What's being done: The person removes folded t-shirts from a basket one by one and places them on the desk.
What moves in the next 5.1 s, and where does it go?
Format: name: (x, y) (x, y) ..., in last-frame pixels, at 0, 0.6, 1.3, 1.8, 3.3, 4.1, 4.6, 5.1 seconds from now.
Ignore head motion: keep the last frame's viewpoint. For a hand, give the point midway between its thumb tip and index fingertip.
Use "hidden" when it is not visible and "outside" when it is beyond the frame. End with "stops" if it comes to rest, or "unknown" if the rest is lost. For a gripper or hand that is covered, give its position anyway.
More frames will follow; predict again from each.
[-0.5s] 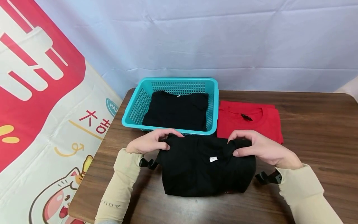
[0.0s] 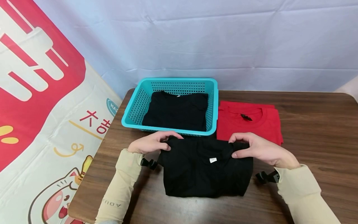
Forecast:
folded black t-shirt with white tag and small print: (206, 167) (206, 170) (204, 173) (202, 173) stops
left hand: (181, 144) (181, 145) (179, 144) (178, 144) (178, 144) (177, 143) (170, 147) (165, 111)
right hand: (235, 151) (236, 156) (234, 158) (232, 158) (232, 159) (232, 157) (229, 129) (207, 116)

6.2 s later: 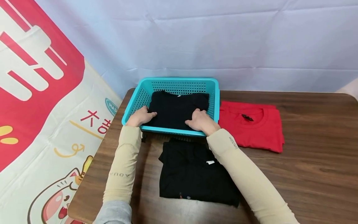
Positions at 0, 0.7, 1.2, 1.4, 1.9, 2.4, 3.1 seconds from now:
right hand: (196, 116) (197, 109) (191, 114) (191, 113) (191, 112) (192, 110) (191, 104)

